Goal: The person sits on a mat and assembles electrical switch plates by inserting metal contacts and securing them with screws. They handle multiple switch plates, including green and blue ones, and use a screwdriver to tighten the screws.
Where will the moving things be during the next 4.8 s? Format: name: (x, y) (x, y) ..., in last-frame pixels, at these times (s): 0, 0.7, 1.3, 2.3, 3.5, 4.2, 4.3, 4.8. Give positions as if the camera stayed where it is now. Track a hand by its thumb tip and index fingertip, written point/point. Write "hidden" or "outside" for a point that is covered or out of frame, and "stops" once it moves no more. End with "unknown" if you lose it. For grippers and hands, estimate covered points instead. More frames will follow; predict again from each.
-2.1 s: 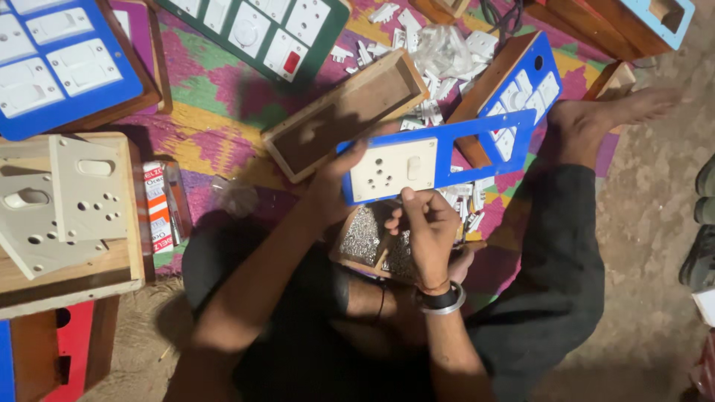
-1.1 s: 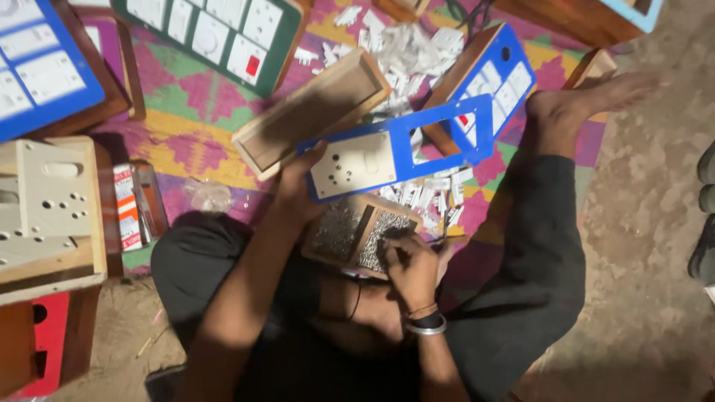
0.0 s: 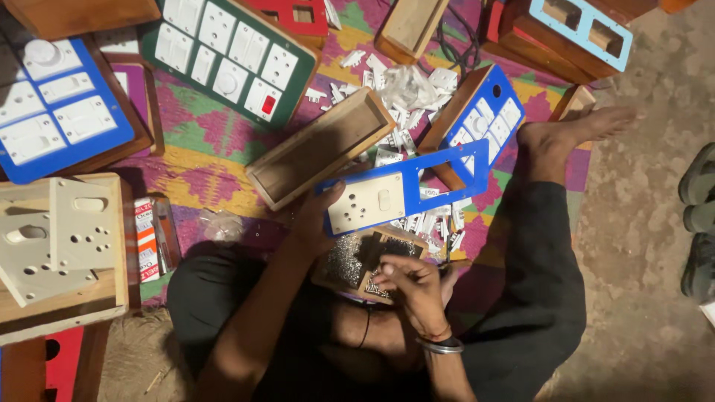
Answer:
left hand: (340, 187)/(359, 171) (351, 200)/(369, 179) (322, 182)/(350, 180) (329, 184)/(342, 174) (324, 185)/(344, 176) (316, 178)/(351, 171) stops
right hand: (389, 265)/(384, 256) (410, 224)/(408, 217) (410, 225)/(411, 218) (415, 221)/(415, 214) (415, 222)/(413, 216) (418, 227)/(416, 221) stops

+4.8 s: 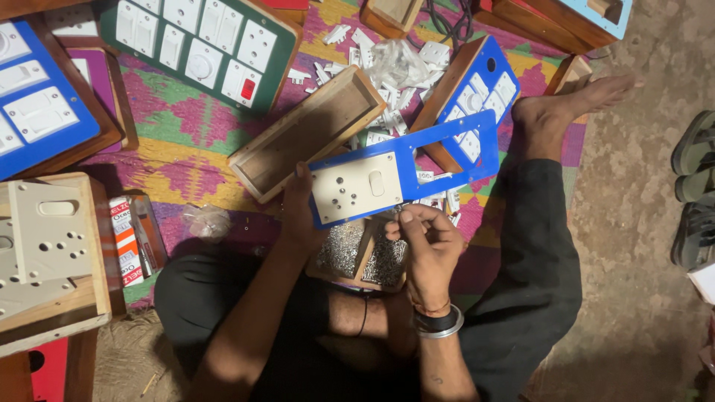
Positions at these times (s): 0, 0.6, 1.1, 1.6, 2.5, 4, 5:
blue switch plate with cream socket: (402, 170) (405, 170) (403, 166) (404, 167) (404, 168) (411, 176) (410, 189)
left hand: (303, 167)/(335, 160) (344, 185)/(347, 164) (342, 180)/(343, 159) (342, 184)/(346, 169) (343, 185)/(342, 168) (355, 195)/(357, 179) (357, 195)/(367, 170)
right hand: (407, 214)/(406, 207) (410, 214)/(408, 208) (411, 215)/(409, 208) (411, 208)/(409, 202) (413, 211)/(411, 204) (418, 195)/(417, 189) (405, 201)/(403, 193)

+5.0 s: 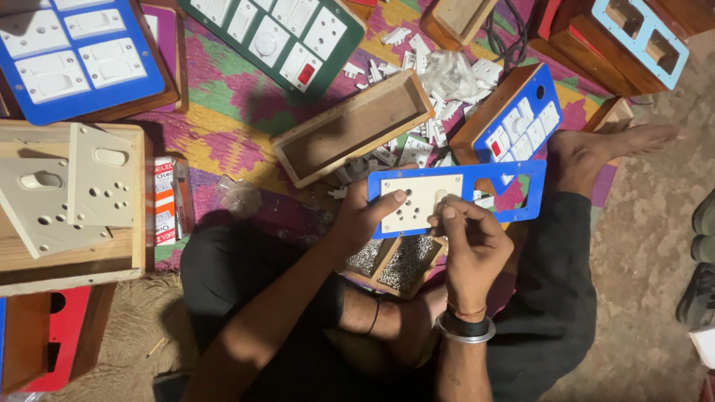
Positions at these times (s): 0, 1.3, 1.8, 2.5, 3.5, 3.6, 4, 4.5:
blue switch plate with cream socket: (456, 199) (466, 189) (449, 192) (441, 178) stops
left hand: (403, 196)/(414, 173) (412, 210)/(419, 198) (411, 211)/(419, 192) (383, 185)/(390, 158) (388, 178)/(391, 156) stops
right hand: (450, 210)/(449, 202) (407, 201)/(404, 195) (404, 199)/(416, 179) (474, 213)/(477, 214) (397, 267)/(404, 266) (396, 269)/(407, 264) (408, 266)/(412, 263) (409, 263)/(415, 264)

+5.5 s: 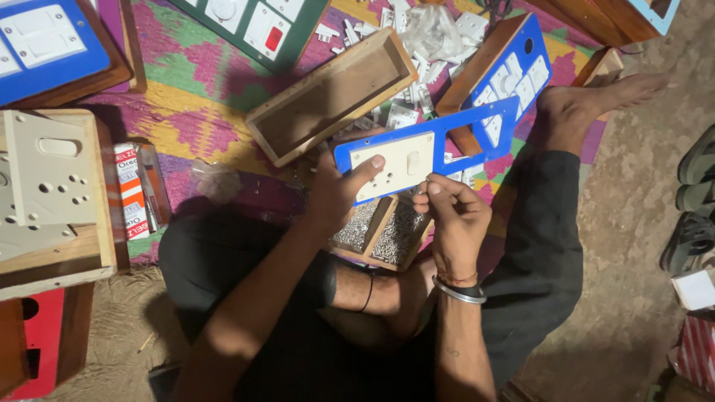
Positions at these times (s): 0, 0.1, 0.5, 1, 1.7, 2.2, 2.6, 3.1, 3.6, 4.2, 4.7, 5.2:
blue switch plate with cream socket: (430, 151) (430, 151) (430, 151) (429, 141) (439, 162) (440, 172) (434, 175) (436, 178) (443, 172) (450, 173) (439, 174) (435, 158)
left hand: (379, 162)/(380, 137) (379, 163)/(382, 137) (376, 159)/(380, 135) (359, 144)/(370, 129) (384, 167)/(384, 132) (400, 182)/(405, 151) (384, 163)/(397, 147) (386, 165)/(397, 148) (380, 163)/(394, 143) (402, 202)/(385, 144) (398, 231)/(399, 141) (401, 202)/(397, 130)
right hand: (434, 187)/(430, 178) (432, 185)/(428, 179) (434, 174)/(442, 177) (388, 246)/(399, 234) (441, 208)/(436, 202) (447, 163)/(468, 150) (437, 164)/(456, 145) (440, 164)/(451, 148) (487, 195)/(480, 186) (484, 190)/(472, 187) (472, 187)/(460, 184) (400, 235)/(410, 227)

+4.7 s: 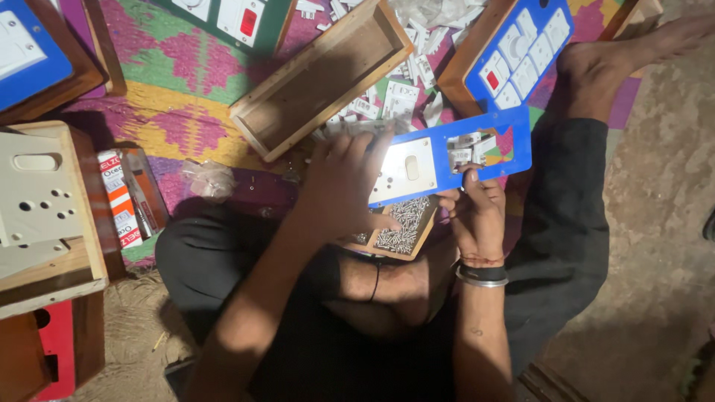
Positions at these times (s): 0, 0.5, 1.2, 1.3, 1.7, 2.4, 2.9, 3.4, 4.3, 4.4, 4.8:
blue switch plate with cream socket: (436, 160) (428, 143) (447, 144) (442, 152) (442, 150) (438, 135) (444, 143) (444, 146) (435, 151) (435, 152) (407, 102)
left hand: (392, 224)/(386, 127) (394, 192)/(383, 115) (403, 196)/(392, 133) (400, 193)/(394, 135) (392, 191)/(400, 141) (396, 195)/(384, 127) (385, 192)/(387, 125) (380, 201)/(389, 136) (405, 237)/(439, 169) (397, 229)/(439, 169) (383, 196)/(393, 124)
right hand: (473, 172)/(461, 168) (400, 225)/(410, 216) (401, 226)/(402, 219) (392, 219)/(391, 211) (383, 209)/(383, 196) (436, 179)/(426, 183) (469, 158)/(458, 158) (465, 159)/(456, 161) (455, 160)/(447, 167) (455, 159)/(447, 167) (466, 144)/(449, 148)

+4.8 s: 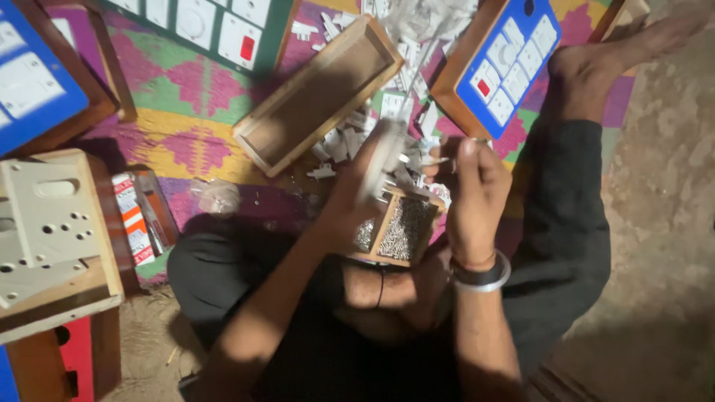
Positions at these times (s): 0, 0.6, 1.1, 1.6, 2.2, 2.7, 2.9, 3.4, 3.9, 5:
blue switch plate with cream socket: (400, 117) (368, 107) (388, 109) (395, 113) (404, 114) (402, 113) (396, 113) (392, 117) (395, 117) (424, 144)
left hand: (384, 208)/(388, 139) (301, 173)/(351, 141) (317, 179)/(367, 155) (322, 183)/(378, 160) (323, 190)/(380, 169) (321, 186)/(382, 165) (320, 179)/(379, 163) (322, 181)/(381, 164) (328, 190)/(364, 157) (369, 222)/(401, 152)
right hand: (459, 153)/(443, 158) (355, 243)/(352, 237) (399, 218)/(399, 210) (419, 157)/(418, 151) (424, 159)/(420, 154) (416, 161)/(418, 155) (414, 177)/(412, 167) (454, 189)/(419, 159) (361, 245)/(369, 238) (423, 168)/(425, 160)

